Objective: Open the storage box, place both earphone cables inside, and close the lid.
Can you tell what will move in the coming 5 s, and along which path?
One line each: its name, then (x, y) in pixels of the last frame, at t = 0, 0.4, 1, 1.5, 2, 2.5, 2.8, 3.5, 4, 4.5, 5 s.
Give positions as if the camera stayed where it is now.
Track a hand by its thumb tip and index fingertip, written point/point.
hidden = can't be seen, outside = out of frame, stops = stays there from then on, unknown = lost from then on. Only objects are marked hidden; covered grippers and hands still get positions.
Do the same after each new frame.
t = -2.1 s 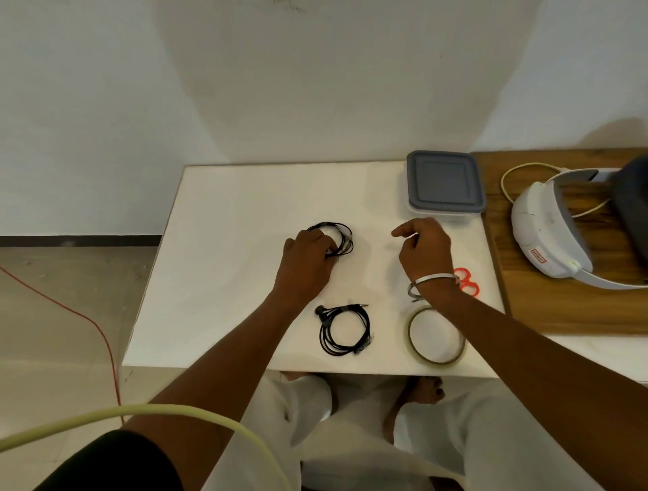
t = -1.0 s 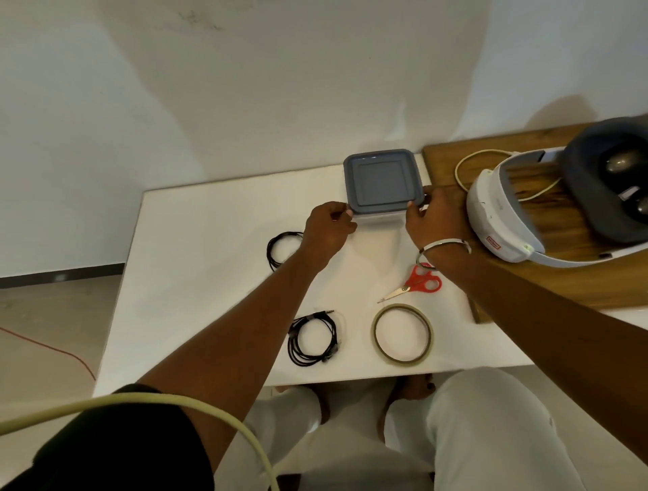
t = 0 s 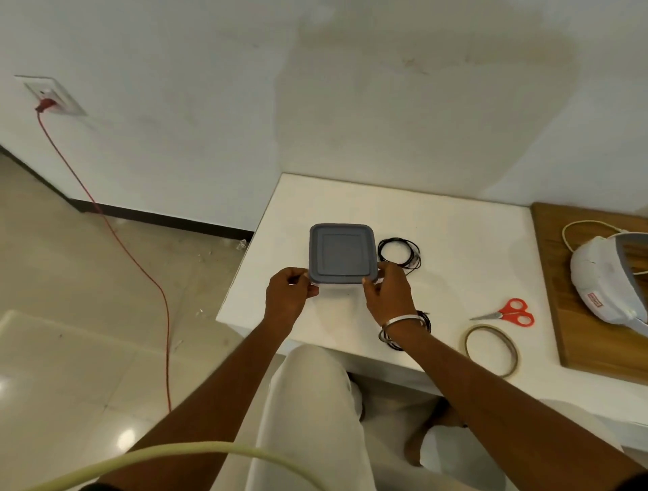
clear plastic storage box: (342, 267) (342, 272) (345, 270) (342, 262) (343, 263) (346, 261) (347, 261) (347, 262) (349, 262) (359, 255) (359, 255)
gray square lid: (342, 253) (341, 258) (343, 256) (350, 223) (465, 241) (473, 254) stops
coiled black earphones: (399, 255) (399, 255) (399, 255) (399, 255) (399, 255) (399, 255) (399, 255) (394, 264) (397, 263) (417, 238) (419, 224)
left hand: (307, 275)/(308, 275) (308, 282)/(309, 281) (310, 284)/(312, 283) (309, 282)/(310, 283) (305, 281)/(309, 281) (317, 271)/(314, 273) (317, 272)/(312, 271) (312, 264)/(311, 273) (315, 266)/(317, 270) (415, 324)/(419, 313) (397, 348)/(402, 339)
right hand: (364, 279)/(373, 268) (357, 275)/(367, 261) (329, 303)/(328, 285) (352, 240)/(360, 240) (505, 255)/(503, 260) (504, 276)/(513, 278) (469, 267)/(495, 254) (401, 272)/(402, 268) (402, 267)/(399, 262) (426, 232)/(421, 231) (427, 215)/(421, 213)

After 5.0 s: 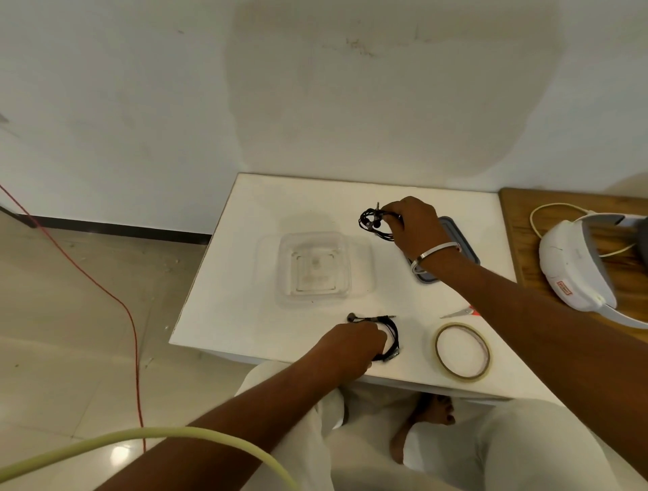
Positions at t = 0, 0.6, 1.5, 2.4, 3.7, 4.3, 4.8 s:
clear plastic storage box: (315, 268) (315, 268) (315, 268) (315, 268) (325, 269) (341, 276) (343, 273)
gray square lid: (452, 246) (452, 246) (452, 246) (452, 246) (444, 216) (351, 250) (344, 260)
coiled black earphones: (378, 223) (345, 216) (306, 270) (326, 271) (326, 271) hidden hidden
coiled black earphones: (378, 336) (334, 294) (297, 212) (327, 268) (329, 272) hidden hidden
left hand: (366, 356)/(371, 345) (320, 280)/(332, 281) (290, 216)/(295, 220) (317, 281)/(321, 275) (289, 275)/(291, 268) (306, 275)/(304, 265) (315, 270)/(311, 266)
right hand: (388, 212)/(383, 209) (355, 206)/(349, 202) (310, 282)/(315, 272) (398, 251)/(398, 257) (457, 220)/(466, 206) (385, 244)/(382, 241) (379, 256)/(382, 258)

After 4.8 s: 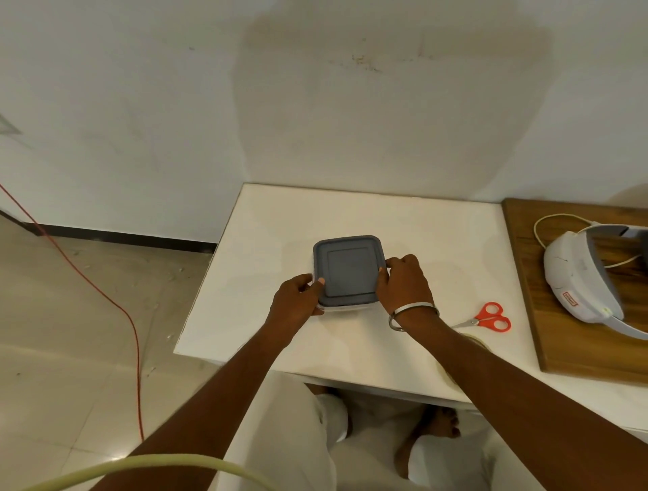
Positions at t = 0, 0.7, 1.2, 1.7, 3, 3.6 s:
clear plastic storage box: (348, 283) (348, 283) (361, 274) (391, 263) (481, 233) (481, 233)
gray square lid: (349, 270) (348, 274) (362, 264) (394, 251) (486, 219) (486, 219)
left hand: (320, 280)/(316, 276) (319, 290)/(310, 268) (338, 283)/(324, 250) (373, 275)/(361, 234) (454, 326)/(429, 301) (450, 335)/(443, 316)
right hand: (384, 266)/(387, 268) (379, 280)/(386, 281) (393, 279)/(399, 268) (423, 265)/(421, 228) (482, 288)/(473, 268) (476, 314)/(475, 306)

